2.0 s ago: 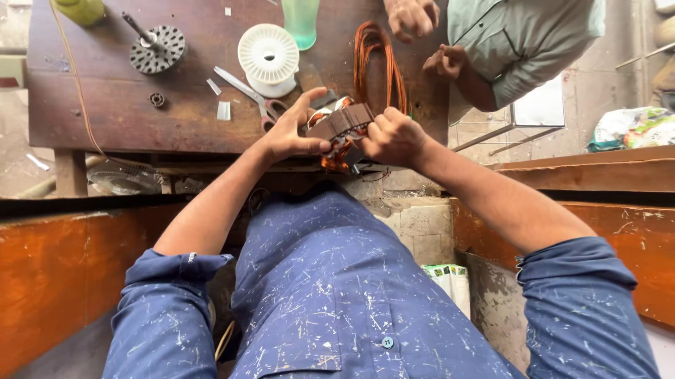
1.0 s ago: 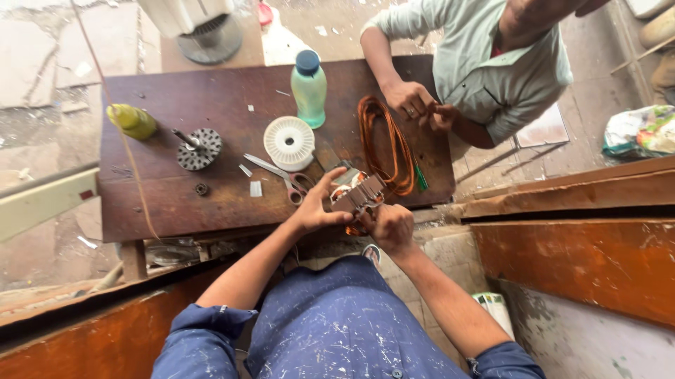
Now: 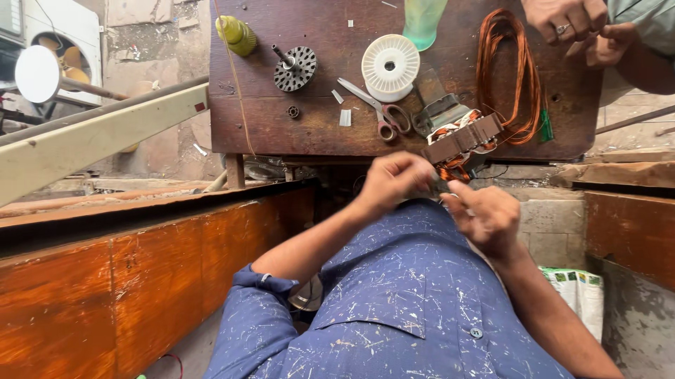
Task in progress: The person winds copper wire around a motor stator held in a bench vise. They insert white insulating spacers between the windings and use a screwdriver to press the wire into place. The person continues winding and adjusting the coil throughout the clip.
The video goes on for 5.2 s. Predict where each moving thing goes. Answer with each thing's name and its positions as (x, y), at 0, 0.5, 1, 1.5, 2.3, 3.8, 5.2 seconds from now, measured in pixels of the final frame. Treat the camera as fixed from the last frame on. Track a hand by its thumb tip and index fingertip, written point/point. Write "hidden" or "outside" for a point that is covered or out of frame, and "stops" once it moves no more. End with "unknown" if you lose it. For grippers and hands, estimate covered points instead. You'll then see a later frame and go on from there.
left hand: (429, 166)/(434, 169) (360, 87)/(356, 90) (418, 106)/(415, 83) (443, 112)/(444, 103) (489, 136)/(488, 145) (489, 139)/(492, 148) (475, 142)/(486, 137)
right hand: (450, 197)/(457, 186) (495, 193)/(499, 184) (456, 194)/(474, 198) (461, 196)/(486, 193) (470, 172)/(495, 173) (484, 167)/(503, 164) (484, 158)/(497, 148)

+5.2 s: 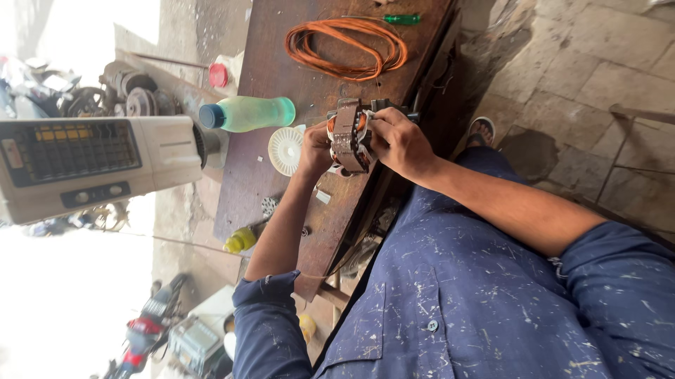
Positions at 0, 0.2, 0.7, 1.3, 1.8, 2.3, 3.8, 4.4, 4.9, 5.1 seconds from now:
left hand: (356, 136)/(354, 126) (356, 134)/(356, 123) (347, 147)/(349, 134) (351, 144)/(352, 130) (357, 137)/(355, 126) (354, 143)/(350, 120) (337, 144)/(333, 124) (337, 149)/(333, 132) (331, 151)/(331, 136) (339, 152)/(342, 139)
right hand: (372, 134)/(367, 122) (376, 132)/(372, 120) (376, 136)/(371, 120) (372, 139)/(365, 118) (379, 136)/(379, 122) (380, 134)/(378, 123) (357, 143)/(361, 131) (357, 152)/(361, 136) (363, 143)/(370, 140) (365, 144)/(366, 136)

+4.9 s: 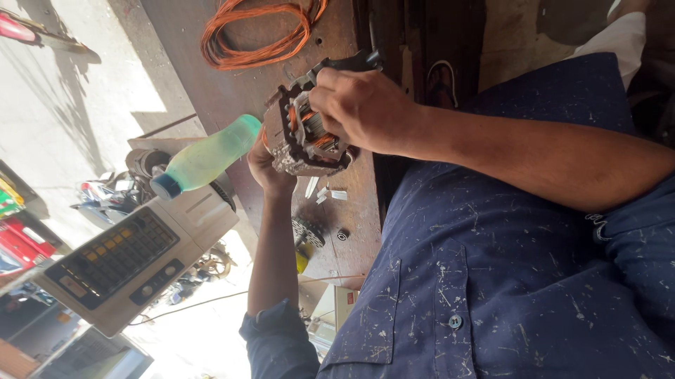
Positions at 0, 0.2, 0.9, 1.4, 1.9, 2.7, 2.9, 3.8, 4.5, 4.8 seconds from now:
left hand: (302, 140)/(291, 124) (308, 138)/(300, 121) (308, 121)/(295, 106) (304, 127)/(289, 109) (300, 129)/(285, 113) (299, 135)/(288, 112) (308, 130)/(297, 112) (313, 120)/(294, 100) (292, 122)/(282, 91) (308, 127)/(291, 107)
right hand: (320, 114)/(324, 107) (320, 116)/(313, 105) (312, 109)/(313, 106) (318, 105)/(327, 102) (324, 107)/(330, 106) (317, 105)/(317, 100) (320, 111)/(308, 103) (315, 100)/(317, 96) (321, 106)/(316, 97) (327, 106)/(321, 99)

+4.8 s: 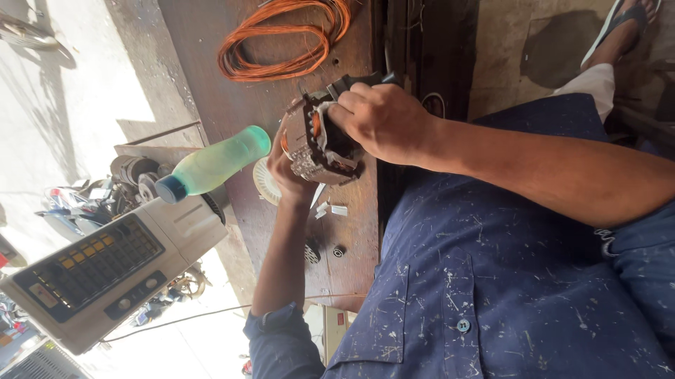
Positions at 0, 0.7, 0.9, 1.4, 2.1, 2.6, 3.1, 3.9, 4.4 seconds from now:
left hand: (322, 138)/(308, 117) (312, 152)/(299, 136) (304, 149)/(292, 134) (311, 151)/(300, 136) (313, 154)/(303, 137) (312, 143)/(302, 123) (319, 154)/(310, 137) (320, 143)/(315, 110) (325, 147)/(309, 113)
right hand: (344, 118)/(339, 111) (337, 140)/(330, 122) (335, 133)/(328, 120) (342, 134)/(328, 117) (337, 124)/(335, 122) (344, 119)/(347, 116) (340, 126)/(333, 119) (343, 123)/(348, 122) (344, 124)/(334, 108)

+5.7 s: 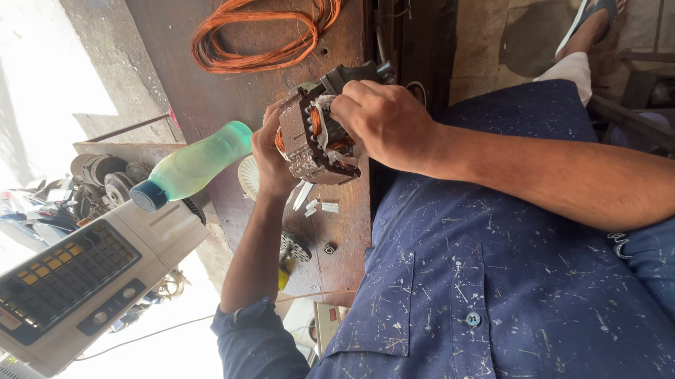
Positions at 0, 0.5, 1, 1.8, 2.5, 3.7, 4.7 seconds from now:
flat white insulating piece: hidden hidden hidden hidden (451, 117) (410, 146) (364, 156)
narrow white insulating spacer: (312, 205) (312, 205) (312, 205) (312, 205) (312, 205) (313, 198) (310, 221)
left hand: (324, 138)/(304, 103) (306, 134)/(284, 118) (306, 146)/(294, 129) (302, 144)/(286, 101) (336, 219)/(320, 213) (308, 201)/(304, 200) (307, 193)/(301, 197)
right hand: (338, 118)/(342, 111) (338, 121)/(335, 108) (336, 132)/(326, 109) (325, 112)/(336, 108) (443, 89)/(447, 79) (372, 146)/(377, 140) (378, 159)/(377, 152)

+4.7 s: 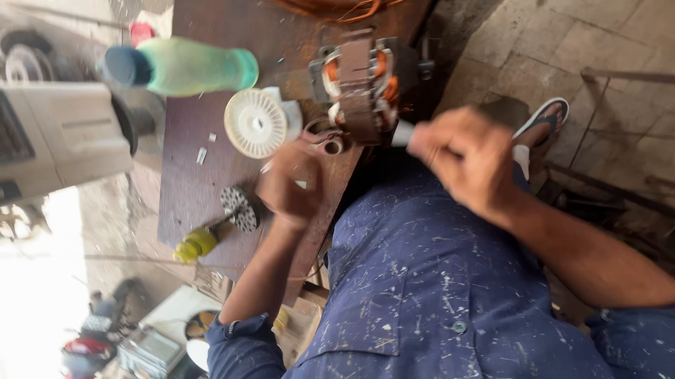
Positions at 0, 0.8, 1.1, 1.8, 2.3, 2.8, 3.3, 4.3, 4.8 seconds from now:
flat white insulating piece: (403, 134) (388, 76) (388, 76) hidden hidden (381, 77) (373, 61) (374, 62) hidden
left hand: (315, 152)/(308, 152) (361, 81)/(360, 49) (367, 87)/(366, 51) (362, 86)/(362, 49) (353, 84)/(357, 48) (362, 92)/(357, 60) (352, 89)/(348, 55) (353, 84)/(334, 43) (360, 89)/(354, 65)
right hand: (415, 143)/(421, 134) (390, 86)/(397, 84) (389, 82)/(396, 79) (380, 82)/(384, 76) (381, 80)/(384, 76) (380, 85)/(390, 71) (372, 82)/(381, 74) (377, 82)/(384, 79) (382, 93)/(391, 88)

